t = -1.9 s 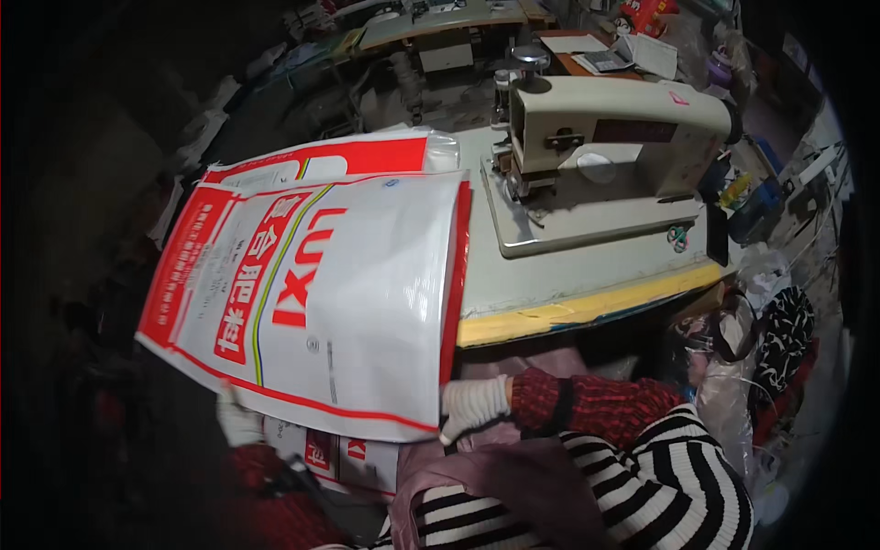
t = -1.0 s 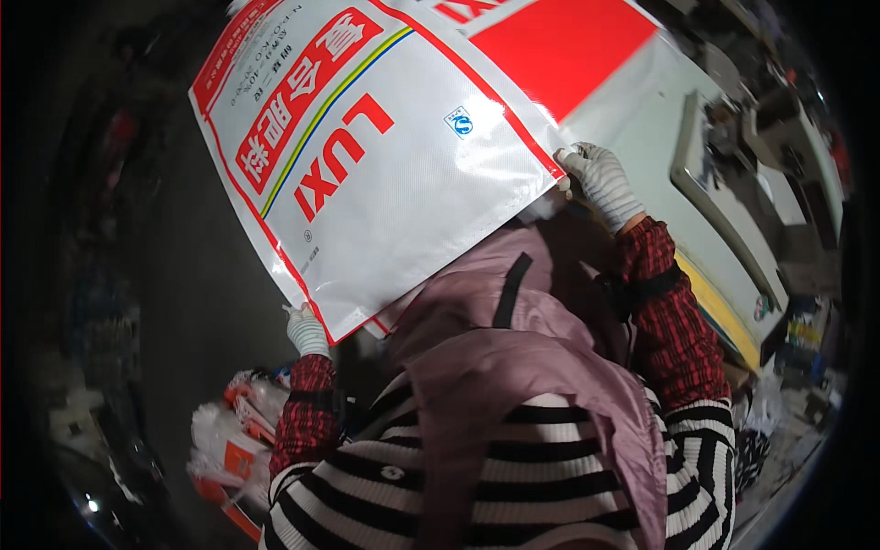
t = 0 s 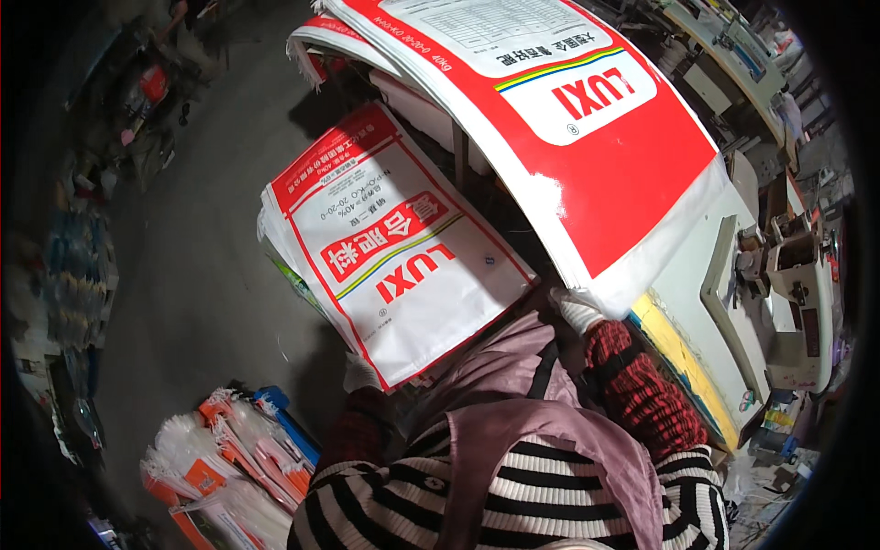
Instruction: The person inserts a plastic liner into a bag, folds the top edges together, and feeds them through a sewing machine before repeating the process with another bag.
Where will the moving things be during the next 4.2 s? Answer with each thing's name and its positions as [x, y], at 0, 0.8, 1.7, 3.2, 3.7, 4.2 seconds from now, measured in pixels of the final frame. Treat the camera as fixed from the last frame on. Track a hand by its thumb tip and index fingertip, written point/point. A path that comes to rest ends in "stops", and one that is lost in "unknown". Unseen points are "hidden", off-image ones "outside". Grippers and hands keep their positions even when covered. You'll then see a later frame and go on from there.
red and white LUXI bag with liner: [396, 247] [530, 498] stops
red and white LUXI bag with liner: [564, 96] [564, 96] [595, 70] [592, 100] [509, 142] [516, 143]
left hand: [358, 352]/[348, 350] [364, 205]/[339, 187] [649, 137]/[635, 135] [584, 264]/[620, 225] [356, 242]/[352, 223] [213, 220]/[227, 222]
right hand: [554, 287]/[551, 294] [586, 328]/[574, 327] [606, 226]/[609, 209] [705, 190]/[702, 183] [654, 312]/[660, 299] [661, 321]/[664, 302]

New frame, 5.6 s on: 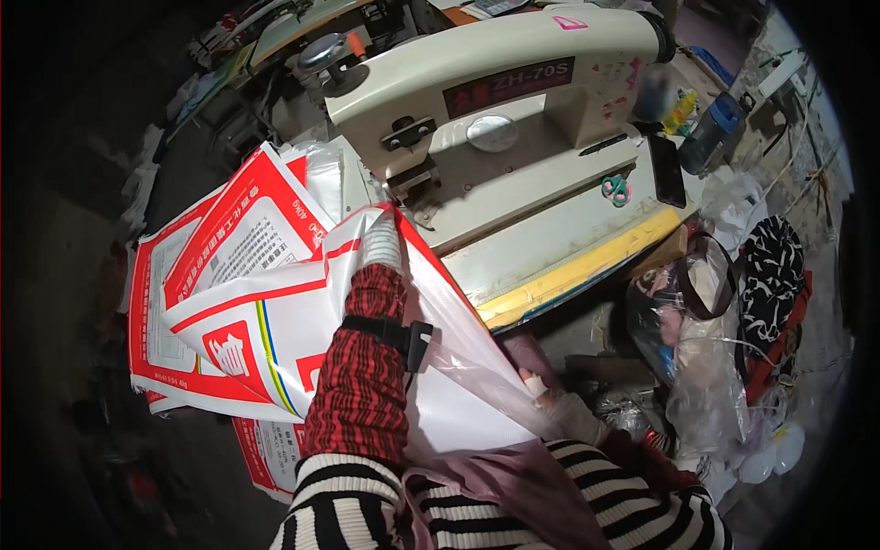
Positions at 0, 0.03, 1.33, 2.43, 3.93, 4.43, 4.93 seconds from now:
red and white LUXI bag with liner: [303, 330] [287, 337] [324, 266] [295, 262] [313, 281] [317, 278] [314, 271]
left hand: [403, 207]/[400, 207] [396, 206]/[393, 208] [418, 389]/[413, 373] [444, 375]/[444, 363] [463, 365]/[459, 362] [413, 318]/[399, 284] [441, 296]/[444, 293]
right hand: [534, 402]/[530, 384] [529, 399]/[524, 382] [445, 284]/[444, 256] [446, 289]/[445, 252] [430, 280]/[428, 255] [449, 352]/[442, 344] [458, 326]/[440, 308]

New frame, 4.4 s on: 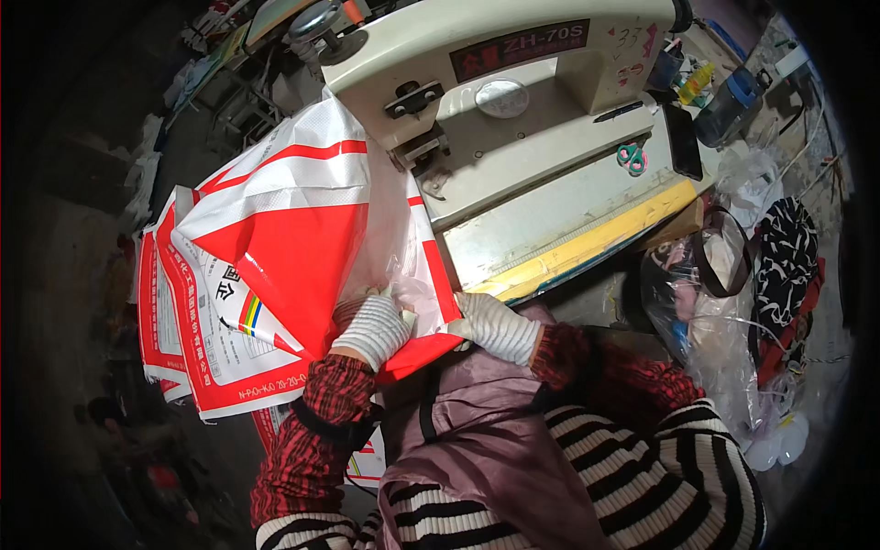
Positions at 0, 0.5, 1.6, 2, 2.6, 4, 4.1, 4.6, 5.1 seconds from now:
red and white LUXI bag with liner: [296, 268] [291, 262] [229, 272] [167, 318] [136, 341] [289, 419] [296, 458] [343, 445] [385, 496]
left hand: [403, 298]/[384, 263] [431, 274]/[434, 269] [390, 237]/[391, 229] [255, 330]/[245, 323] [149, 380]/[161, 382] [394, 497]/[399, 492] [404, 511]/[408, 513] [428, 508]/[426, 513] [276, 443]/[254, 450]
right hand: [443, 335]/[436, 325] [451, 308]/[430, 288] [391, 246]/[393, 248] [327, 237]/[310, 199] [392, 321]/[382, 306] [411, 338]/[414, 332] [386, 387]/[390, 382] [410, 368]/[419, 371] [397, 426]/[398, 425]

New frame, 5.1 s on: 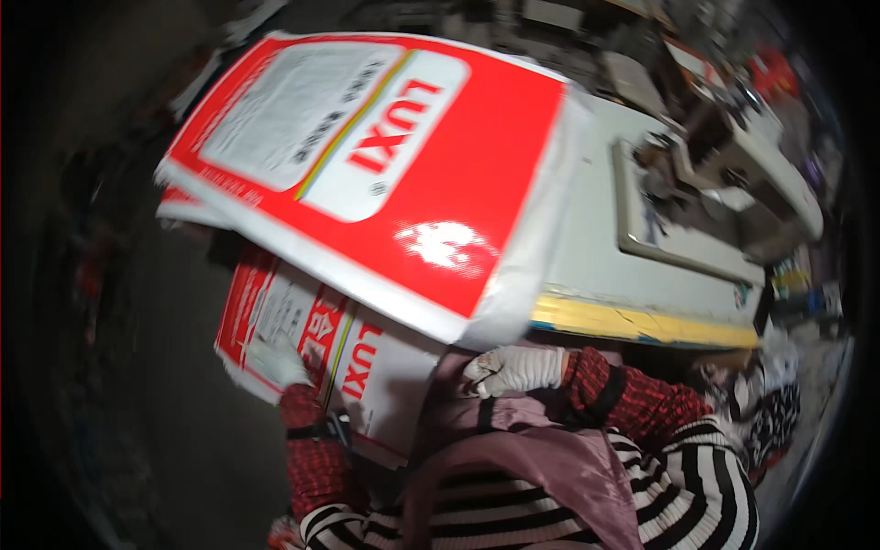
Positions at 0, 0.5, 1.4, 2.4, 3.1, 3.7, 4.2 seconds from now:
red and white LUXI bag with liner: [378, 151] [383, 137] [429, 166] [424, 177] [348, 228] [349, 257] [405, 211]
left hand: [284, 330]/[247, 323] [519, 213]/[510, 199] [455, 287]/[440, 303] [297, 424]/[299, 409] [310, 408]/[301, 400] [167, 457]/[203, 459] outside/[311, 35]
right hand: [484, 386]/[478, 386] [572, 235]/[564, 238] [525, 300]/[516, 295] [618, 163]/[620, 144] [606, 303]/[599, 291] [602, 315]/[592, 304] [589, 350]/[588, 342]

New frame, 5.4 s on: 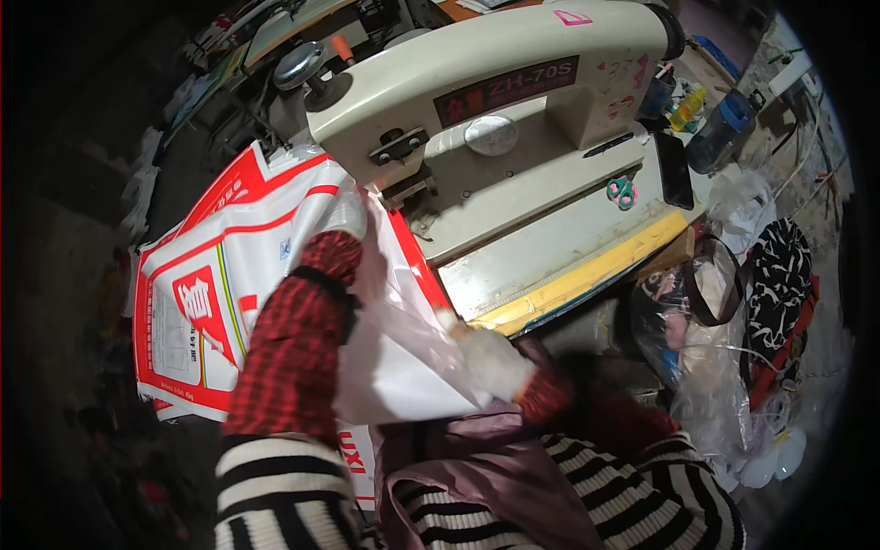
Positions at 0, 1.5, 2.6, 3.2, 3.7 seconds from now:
red and white LUXI bag with liner: [268, 282] [284, 328] [251, 292] [245, 293] [275, 293]
left hand: [369, 181]/[364, 180] [459, 460]/[446, 452] [454, 423]/[445, 416] [449, 412]/[449, 398] [449, 365]/[447, 374]
right hand: [458, 345]/[449, 326] [403, 323]/[402, 313] [405, 279]/[402, 250] [396, 311]/[396, 288] [406, 273]/[399, 246]

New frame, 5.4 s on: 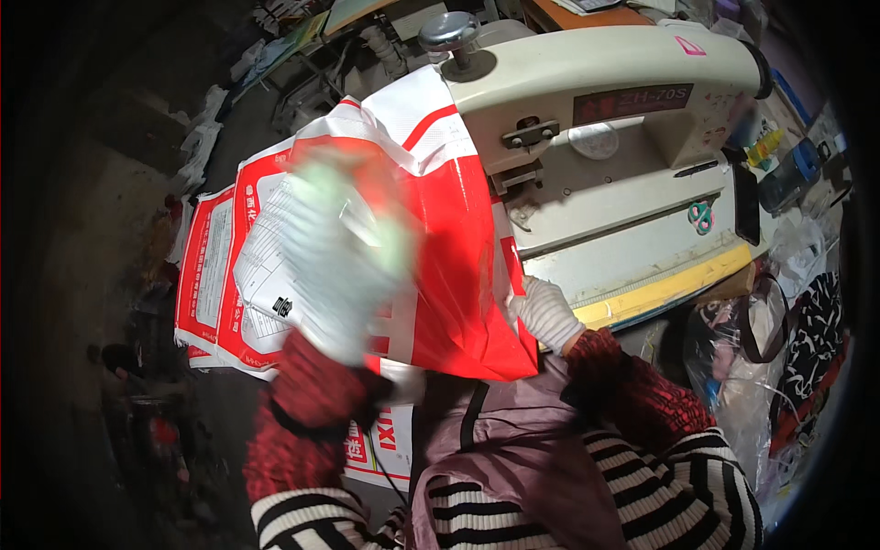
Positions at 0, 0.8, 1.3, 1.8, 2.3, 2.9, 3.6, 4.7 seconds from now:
red and white LUXI bag with liner: [399, 234] [325, 164] [308, 249] [281, 285] [323, 335] [314, 451] [349, 423] [278, 412]
red and white LUXI bag with liner: [206, 268] [206, 268] [206, 268] [206, 268] [206, 268] [206, 268] [206, 268] [264, 266]
left hand: [411, 193]/[390, 171] [208, 264]/[196, 239] [286, 347]/[297, 344] [289, 347]/[304, 345] [287, 438]/[292, 425] [409, 523]/[409, 526] [423, 505]/[418, 510] [384, 265]/[373, 270]
right hand: [517, 299]/[517, 293] [467, 282]/[467, 265] [471, 285]/[477, 255] [430, 304]/[442, 296] [477, 326]/[478, 301] [422, 406]/[430, 408] [437, 382]/[443, 373] [379, 241]/[387, 255]

